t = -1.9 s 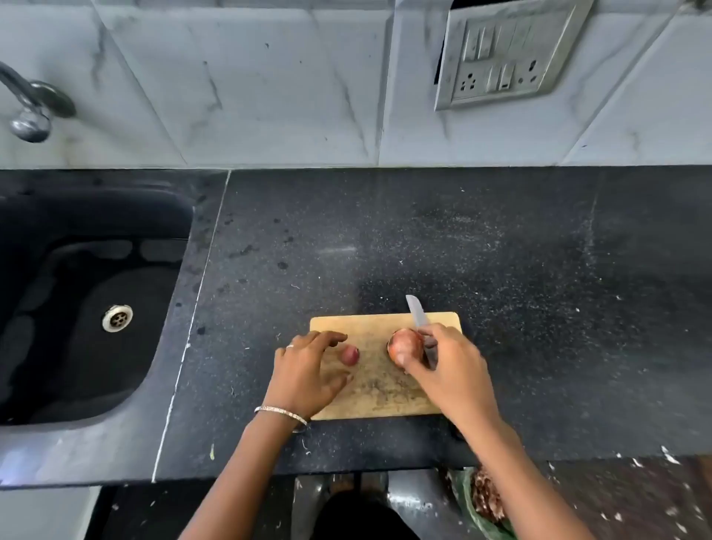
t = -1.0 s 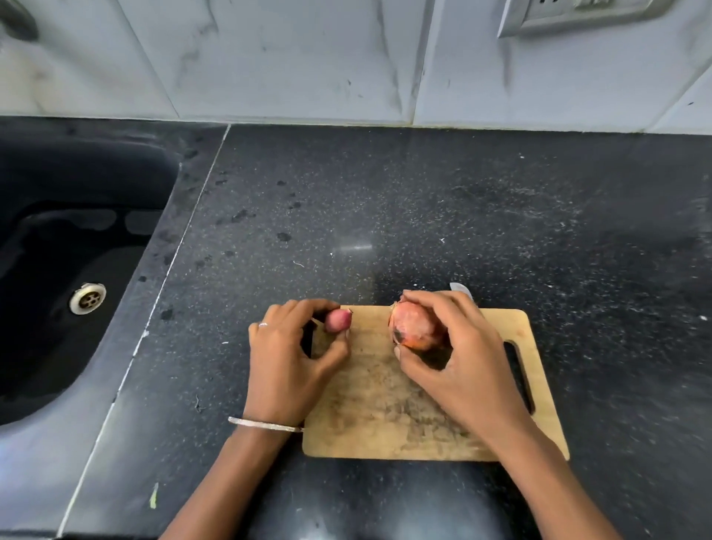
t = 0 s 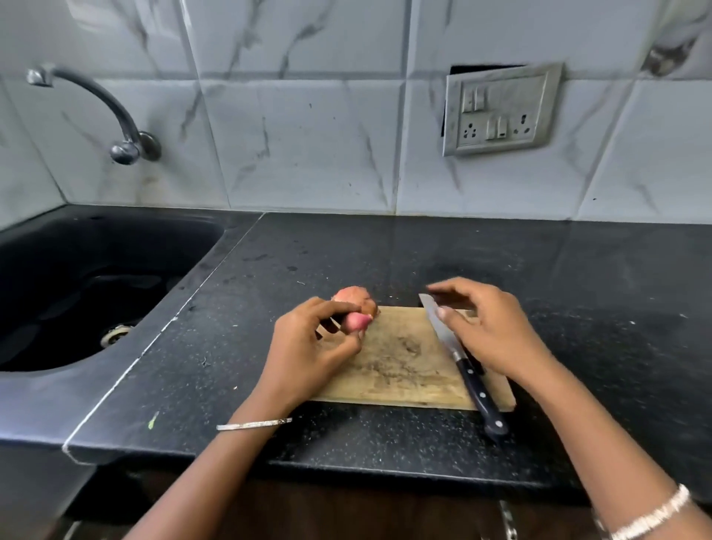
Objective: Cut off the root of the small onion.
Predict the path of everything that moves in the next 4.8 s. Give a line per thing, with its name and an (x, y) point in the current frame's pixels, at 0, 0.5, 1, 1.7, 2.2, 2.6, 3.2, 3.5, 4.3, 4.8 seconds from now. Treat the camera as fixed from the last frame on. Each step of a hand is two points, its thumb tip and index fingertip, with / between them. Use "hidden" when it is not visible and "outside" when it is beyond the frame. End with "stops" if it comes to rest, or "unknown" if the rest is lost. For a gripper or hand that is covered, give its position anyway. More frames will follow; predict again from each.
small red onion: (356, 323) (393, 346) (392, 344) (391, 342) (392, 344) (394, 345) (391, 343) (393, 346) (388, 348) (387, 346)
black-handled knife: (462, 361) (459, 357) (456, 362) (426, 378) (422, 384) (421, 389) (458, 365) (463, 338) (431, 403) (429, 409)
left hand: (359, 336)/(364, 314) (400, 352)/(394, 341) (399, 352)/(398, 335) (400, 347)/(398, 335) (403, 352)/(400, 340) (402, 353)/(402, 344) (398, 354)/(405, 324) (401, 357)/(393, 340) (398, 360)/(388, 342) (395, 357)/(387, 341)
right hand: (440, 311)/(427, 289) (464, 367)/(477, 356) (450, 384)/(463, 353) (429, 395)/(429, 355) (421, 394)/(424, 351) (424, 393)/(426, 352) (454, 377)/(460, 345) (456, 344)/(456, 338) (430, 400)/(432, 353) (425, 400)/(432, 351)

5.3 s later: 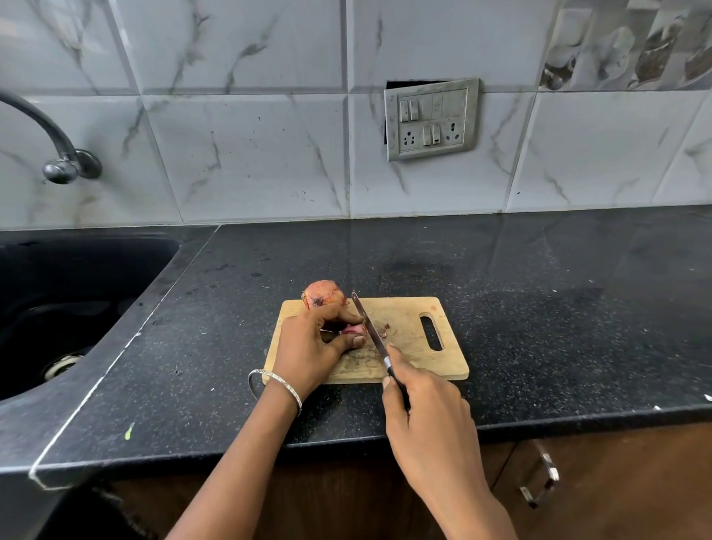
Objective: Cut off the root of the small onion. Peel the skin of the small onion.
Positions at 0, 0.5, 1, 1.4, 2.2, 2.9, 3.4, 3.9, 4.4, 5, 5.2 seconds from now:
small red onion: (354, 332) (354, 332) (355, 332) (352, 333) (355, 326) (353, 326) (354, 324) (353, 320) (354, 318) (358, 323) (361, 319)
black-handled knife: (384, 355) (382, 354) (378, 358) (404, 336) (404, 308) (429, 326) stops
left hand: (365, 339)/(362, 322) (362, 341)/(359, 324) (362, 341)/(360, 325) (361, 343)/(352, 323) (360, 338)/(359, 315) (358, 338)/(353, 316) (357, 337)/(351, 315) (346, 334)/(355, 308) (350, 321)/(354, 302) (359, 321)/(361, 309) (361, 326)/(361, 306)
right hand: (386, 369)/(386, 328) (383, 365)/(383, 326) (380, 367)/(383, 330) (406, 347)/(402, 316) (395, 320)/(403, 310) (353, 323)/(346, 313) (386, 314)/(379, 311) (368, 325)/(361, 308) (362, 331)/(360, 310) (369, 320)/(367, 321) (375, 318)/(373, 318)

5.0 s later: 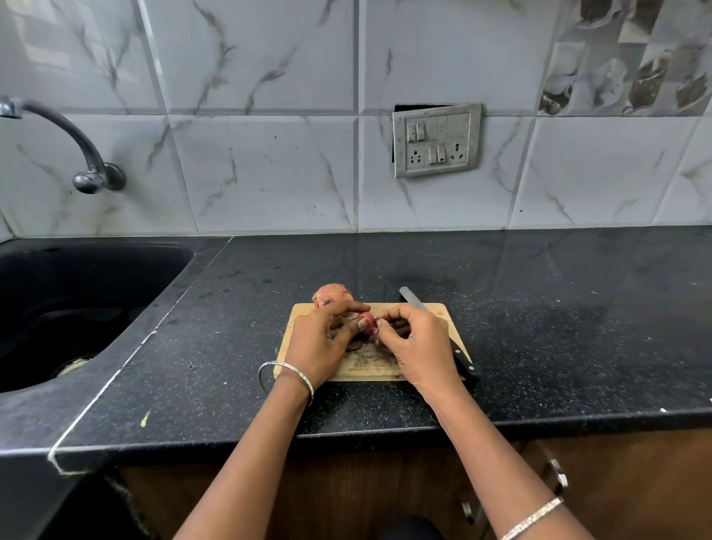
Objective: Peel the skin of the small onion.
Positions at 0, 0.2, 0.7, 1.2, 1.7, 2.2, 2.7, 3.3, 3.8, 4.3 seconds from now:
left hand: (368, 320)/(370, 309) (370, 326)/(370, 307) (374, 335)/(373, 310) (371, 330)/(369, 308) (373, 337)/(363, 313) (366, 336)/(365, 307) (364, 343)/(366, 315) (368, 344)/(367, 319) (362, 337)/(358, 315) (370, 324)/(365, 309)
right hand: (377, 320)/(376, 322) (383, 318)/(381, 319) (389, 315)/(385, 315) (378, 320)/(374, 315) (385, 319)/(384, 320) (400, 322)/(387, 312) (360, 325)/(371, 319) (362, 331)/(369, 329) (369, 342)/(376, 327) (373, 311)/(370, 304)

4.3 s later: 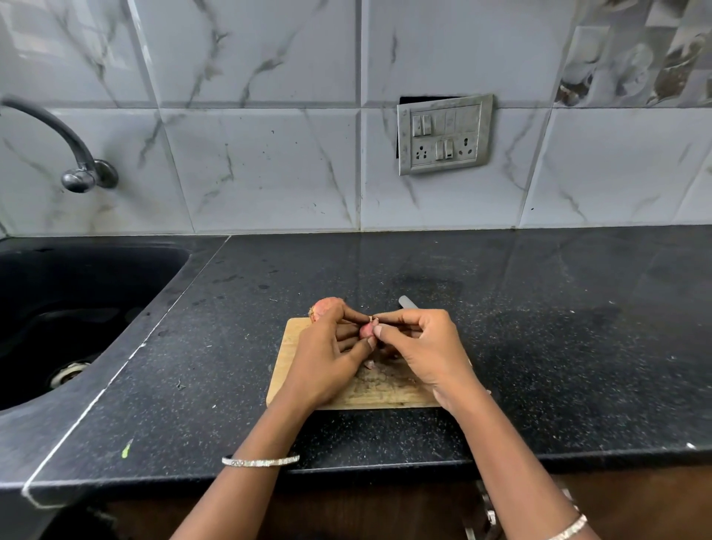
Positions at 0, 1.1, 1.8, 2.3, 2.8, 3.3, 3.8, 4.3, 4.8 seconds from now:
small red onion: (368, 331) (366, 341) (364, 336) (364, 339) (363, 344) (366, 338) stops
left hand: (370, 341)/(365, 324) (374, 351)/(361, 330) (364, 348)/(364, 322) (373, 355)/(365, 330) (374, 356)/(361, 332) (372, 349)/(366, 324) (365, 345)/(366, 320) (372, 352)/(368, 324) (375, 352)/(370, 322)
right hand: (373, 328)/(370, 320) (379, 340)/(377, 339) (388, 324)/(390, 328) (379, 334)/(374, 323) (376, 340)/(373, 339) (385, 330)/(384, 333) (393, 332)/(387, 321) (381, 334)/(375, 332) (382, 329)/(380, 331)

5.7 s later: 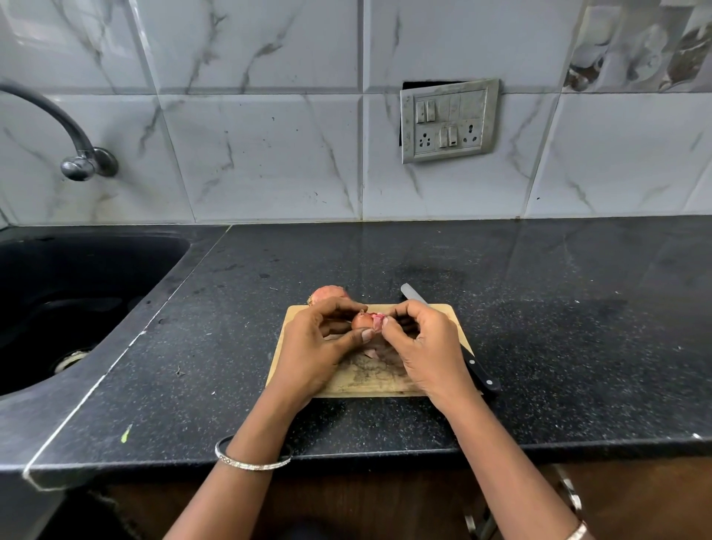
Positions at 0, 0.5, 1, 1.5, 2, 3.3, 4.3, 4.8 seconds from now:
right hand: (382, 317)/(382, 321) (393, 314)/(395, 317) (403, 313)/(403, 315) (363, 329)/(365, 307) (375, 327)/(370, 323) (377, 326)/(372, 320) (372, 326)/(371, 324) (380, 329)/(380, 332)

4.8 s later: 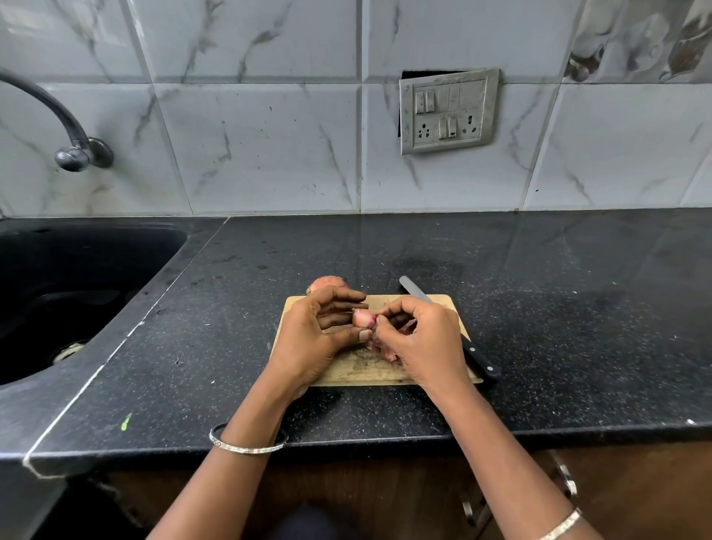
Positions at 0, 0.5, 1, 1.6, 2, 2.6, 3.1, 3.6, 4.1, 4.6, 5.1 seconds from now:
left hand: (371, 335)/(363, 299) (365, 328)/(365, 300) (368, 332)/(367, 305) (381, 327)/(382, 302) (381, 333)/(373, 304) (379, 328)/(376, 303) (379, 332)/(374, 306) (369, 322)/(372, 298) (371, 320)/(374, 300) (374, 312)/(375, 298) (383, 330)/(373, 307)
right hand: (379, 318)/(379, 321) (395, 308)/(397, 309) (404, 319)/(400, 324) (378, 310)/(378, 300) (391, 314)/(385, 304) (384, 315)/(381, 307) (391, 315)/(384, 309) (387, 301)/(387, 295) (384, 313)/(382, 300) (413, 315)/(391, 302) (383, 311)/(380, 304)

